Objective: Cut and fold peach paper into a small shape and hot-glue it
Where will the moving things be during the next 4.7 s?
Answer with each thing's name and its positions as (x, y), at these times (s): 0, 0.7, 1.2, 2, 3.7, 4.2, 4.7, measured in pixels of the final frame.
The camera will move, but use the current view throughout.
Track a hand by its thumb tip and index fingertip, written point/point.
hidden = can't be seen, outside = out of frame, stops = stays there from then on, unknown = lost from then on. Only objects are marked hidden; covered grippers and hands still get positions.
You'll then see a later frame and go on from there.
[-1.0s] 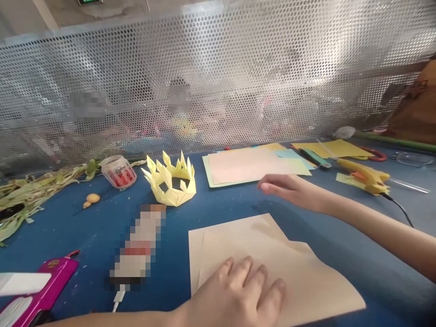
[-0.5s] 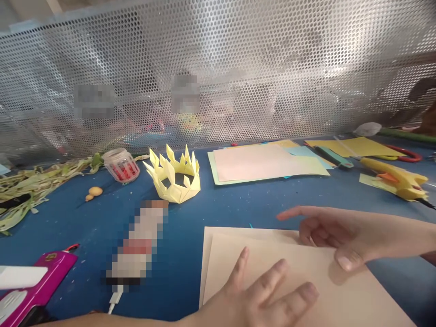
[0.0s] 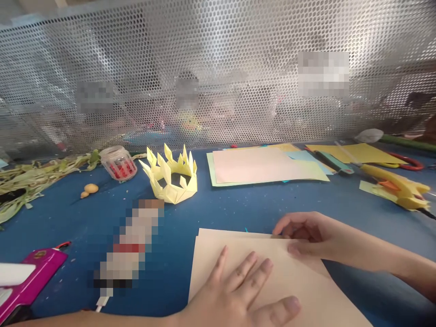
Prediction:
folded peach paper sheet: (276, 286) (285, 307) (282, 311) (258, 278) (267, 273) stops
left hand: outside/(299, 302) outside/(283, 308) outside (266, 309)/(288, 291) unknown
right hand: (282, 245)/(274, 240) (273, 239)/(260, 239) (273, 238)/(260, 240) (277, 245)/(264, 242) (282, 234)/(276, 239) (281, 235)/(276, 240) (279, 224)/(277, 233)

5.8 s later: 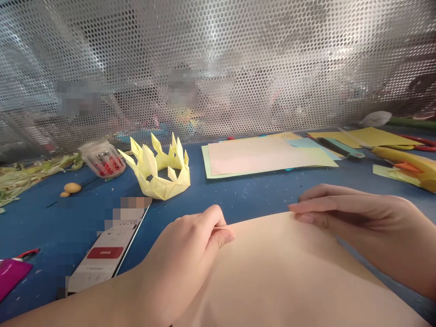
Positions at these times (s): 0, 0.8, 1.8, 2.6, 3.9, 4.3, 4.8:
folded peach paper sheet: (290, 283) (301, 288) (312, 294) (313, 291) (310, 294) stops
left hand: (222, 227)/(213, 248) (219, 241)/(218, 260) (200, 241)/(207, 257) unknown
right hand: (299, 214)/(291, 219) (290, 212)/(290, 222) (286, 208)/(276, 219) (286, 206)/(284, 213) stops

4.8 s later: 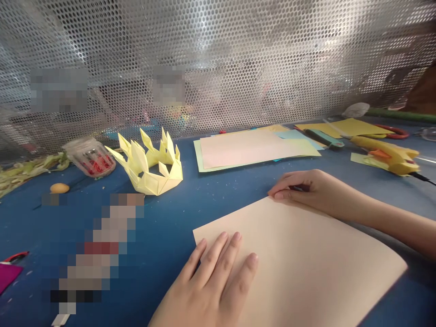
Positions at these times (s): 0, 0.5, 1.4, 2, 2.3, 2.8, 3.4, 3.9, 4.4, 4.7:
folded peach paper sheet: (290, 268) (283, 259) (284, 254) (283, 252) (285, 256) (281, 259) (269, 242) (281, 257) (275, 272) (274, 278)
left hand: (231, 293)/(255, 258) (253, 326)/(252, 243) outside/(255, 253) outside/(253, 247) outside/(256, 252) outside/(265, 268) (249, 297)/(251, 301) (240, 221)/(242, 213) (222, 228)/(213, 238) (217, 231)/(212, 232)
right hand: (269, 195)/(269, 200) (269, 189)/(266, 193) (292, 179)/(277, 178) outside/(227, 228) outside/(235, 229) (354, 275)/(316, 220) (271, 296)/(260, 301) (289, 192)/(292, 182) (289, 175)/(295, 183) (301, 171)/(314, 190)

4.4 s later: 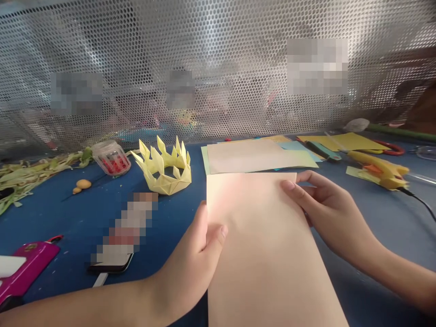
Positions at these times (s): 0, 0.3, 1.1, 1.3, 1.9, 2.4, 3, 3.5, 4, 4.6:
folded peach paper sheet: (267, 254) (266, 258) (262, 264) (262, 264) (252, 260) (256, 264) (251, 259) (251, 259) (246, 252) (245, 209)
left hand: (229, 221)/(221, 230) (225, 224)/(219, 226) (224, 228)/(217, 228) (224, 225)/(220, 222) (221, 220)/(212, 208) (222, 224)/(219, 223) (221, 219)/(213, 210) unknown
right hand: (280, 184)/(288, 191) (289, 181)/(302, 197) (286, 183)/(302, 200) (288, 180)/(299, 200) (271, 189)/(285, 214) (287, 182)/(292, 214) (267, 194)/(275, 219) (270, 195)/(289, 237) (266, 202)/(267, 225) (270, 188)/(290, 220)

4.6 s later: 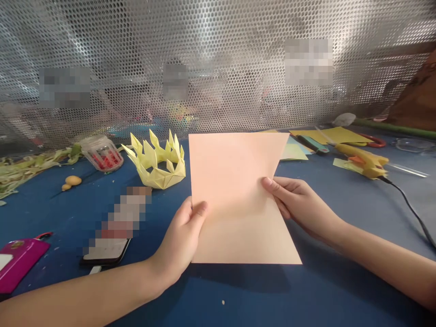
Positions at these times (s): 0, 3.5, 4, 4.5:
folded peach paper sheet: (237, 198) (229, 213) (226, 215) (217, 206)
teal and black utility knife: (312, 144) (294, 148) (291, 164) hidden
left hand: (212, 197)/(210, 201) (237, 260)/(251, 263) (249, 283)/(250, 231) (191, 250)/(231, 244)
right hand: (261, 176)/(279, 207) (288, 148)/(279, 147) (287, 152)/(291, 173) unknown

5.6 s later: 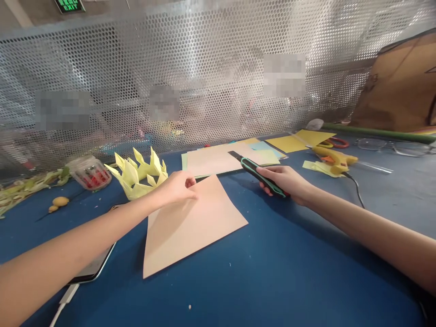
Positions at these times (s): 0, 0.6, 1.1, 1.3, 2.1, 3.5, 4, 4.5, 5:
teal and black utility knife: (262, 177) (264, 195) (264, 198) (265, 197) (266, 197) (263, 197) stops
left hand: (201, 192)/(199, 184) (196, 197)/(184, 191) (203, 191)/(202, 185) (206, 191)/(206, 181) (239, 234)/(241, 211) (201, 256)/(216, 246) (151, 280)/(175, 270) (117, 309)/(139, 288) (204, 233)/(215, 219)
right hand: (253, 171)/(251, 172) (251, 198)/(260, 201) (269, 209)/(259, 200) (272, 205)/(257, 199) (269, 204)/(251, 200) (239, 221)/(230, 193) (239, 220)/(230, 194) (239, 221)/(230, 194) (244, 218)/(235, 200)

